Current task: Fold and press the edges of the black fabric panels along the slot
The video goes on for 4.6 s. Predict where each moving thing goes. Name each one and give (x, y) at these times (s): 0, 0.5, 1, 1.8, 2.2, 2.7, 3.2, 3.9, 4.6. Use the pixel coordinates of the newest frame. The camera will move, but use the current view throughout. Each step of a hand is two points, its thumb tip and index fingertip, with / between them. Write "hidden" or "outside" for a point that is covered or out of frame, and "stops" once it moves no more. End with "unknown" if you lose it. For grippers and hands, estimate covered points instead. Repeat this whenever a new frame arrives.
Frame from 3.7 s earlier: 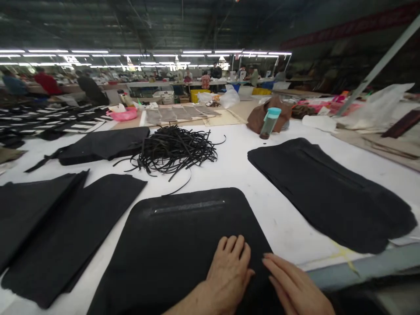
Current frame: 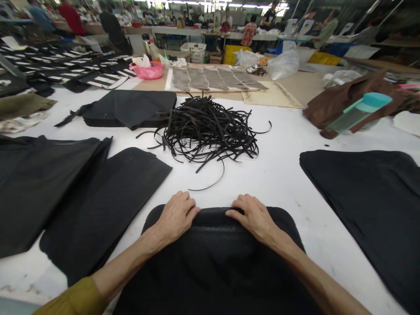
black fabric panel with slot: (213, 270) (215, 270) (218, 265) (219, 264) (221, 263) (219, 248) (218, 236) (222, 266) (218, 266)
left hand: (199, 208)/(194, 213) (199, 211)/(192, 217) (193, 205)/(185, 210) (161, 206)/(164, 199) (198, 236)/(206, 221) unknown
right hand: (228, 212)/(232, 213) (230, 207)/(234, 211) (255, 211)/(255, 213) (274, 211)/(265, 203) (223, 231)/(219, 234) unknown

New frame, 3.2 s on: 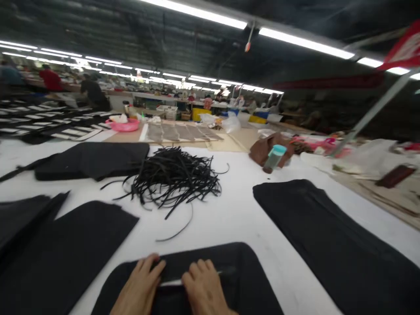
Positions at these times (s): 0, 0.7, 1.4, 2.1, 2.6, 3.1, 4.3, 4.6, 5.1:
black fabric panel with slot: (187, 293) outside outside outside outside outside outside outside outside
left hand: (153, 278)/(165, 268) (167, 288)/(171, 298) (166, 302)/(173, 303) outside/(180, 300) outside/(157, 306) outside/(148, 310) outside/(145, 301) (119, 309)/(138, 305) (131, 282)/(143, 282)
right hand: (190, 283)/(185, 289) (188, 286)/(180, 290) (193, 294)/(187, 295) (196, 304)/(190, 297) (223, 295)/(215, 288) (251, 291)/(240, 285) (217, 295)/(202, 285) (206, 292)/(196, 296) (169, 283)/(165, 290)

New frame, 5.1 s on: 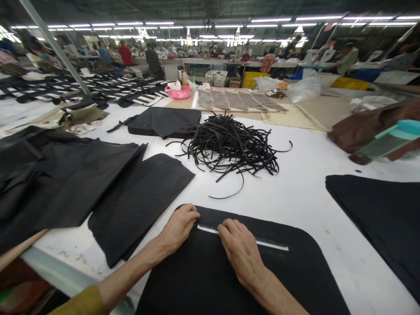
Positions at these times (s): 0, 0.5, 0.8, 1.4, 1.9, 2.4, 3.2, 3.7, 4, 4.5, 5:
left hand: (194, 217)/(202, 221) (200, 221)/(206, 227) (203, 224)/(207, 230) (204, 223)/(207, 226) (204, 223)/(207, 225) (205, 221)/(205, 226) (204, 218)/(205, 224) (204, 221)/(209, 224) (207, 237)/(218, 233) (217, 239)/(237, 230) (200, 236)/(215, 226)
right hand: (223, 232)/(219, 234) (226, 232)/(223, 234) (228, 233)/(223, 233) (230, 229)/(226, 226) (253, 235)/(247, 232) (260, 233)/(260, 239) (261, 231)/(260, 238) stops

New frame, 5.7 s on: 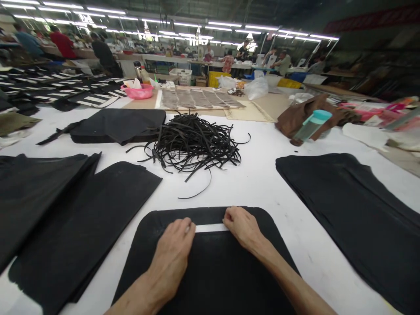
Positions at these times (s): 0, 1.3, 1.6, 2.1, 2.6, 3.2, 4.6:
left hand: (177, 237)/(192, 224) (201, 238)/(215, 225) (204, 239)/(215, 226) (214, 236)/(228, 223) (219, 237)/(241, 222) (208, 243)/(216, 226) (178, 272)/(182, 250)
right hand: (230, 219)/(228, 223) (247, 222)/(245, 228) (247, 221)/(247, 224) (248, 222)/(247, 221) (256, 218)/(256, 215) (252, 221)/(255, 223) (201, 215)/(201, 214)

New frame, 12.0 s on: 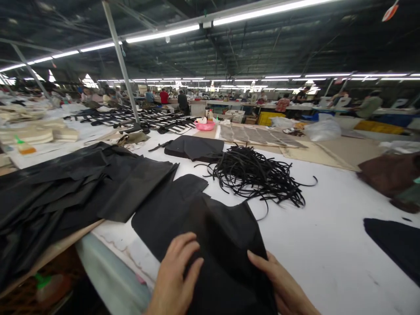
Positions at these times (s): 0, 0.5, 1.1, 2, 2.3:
folded black fabric panel: (220, 258) (247, 270) (258, 294) (268, 307) (272, 307)
left hand: (200, 258)/(201, 247) (218, 235)/(220, 234) (241, 247)/(242, 247) (239, 263)/(233, 282) (252, 271)/(250, 290)
right hand: (249, 252)/(239, 247) (277, 254)/(270, 247) (263, 272)/(258, 252) (293, 267)/(283, 267) (267, 261)/(274, 271)

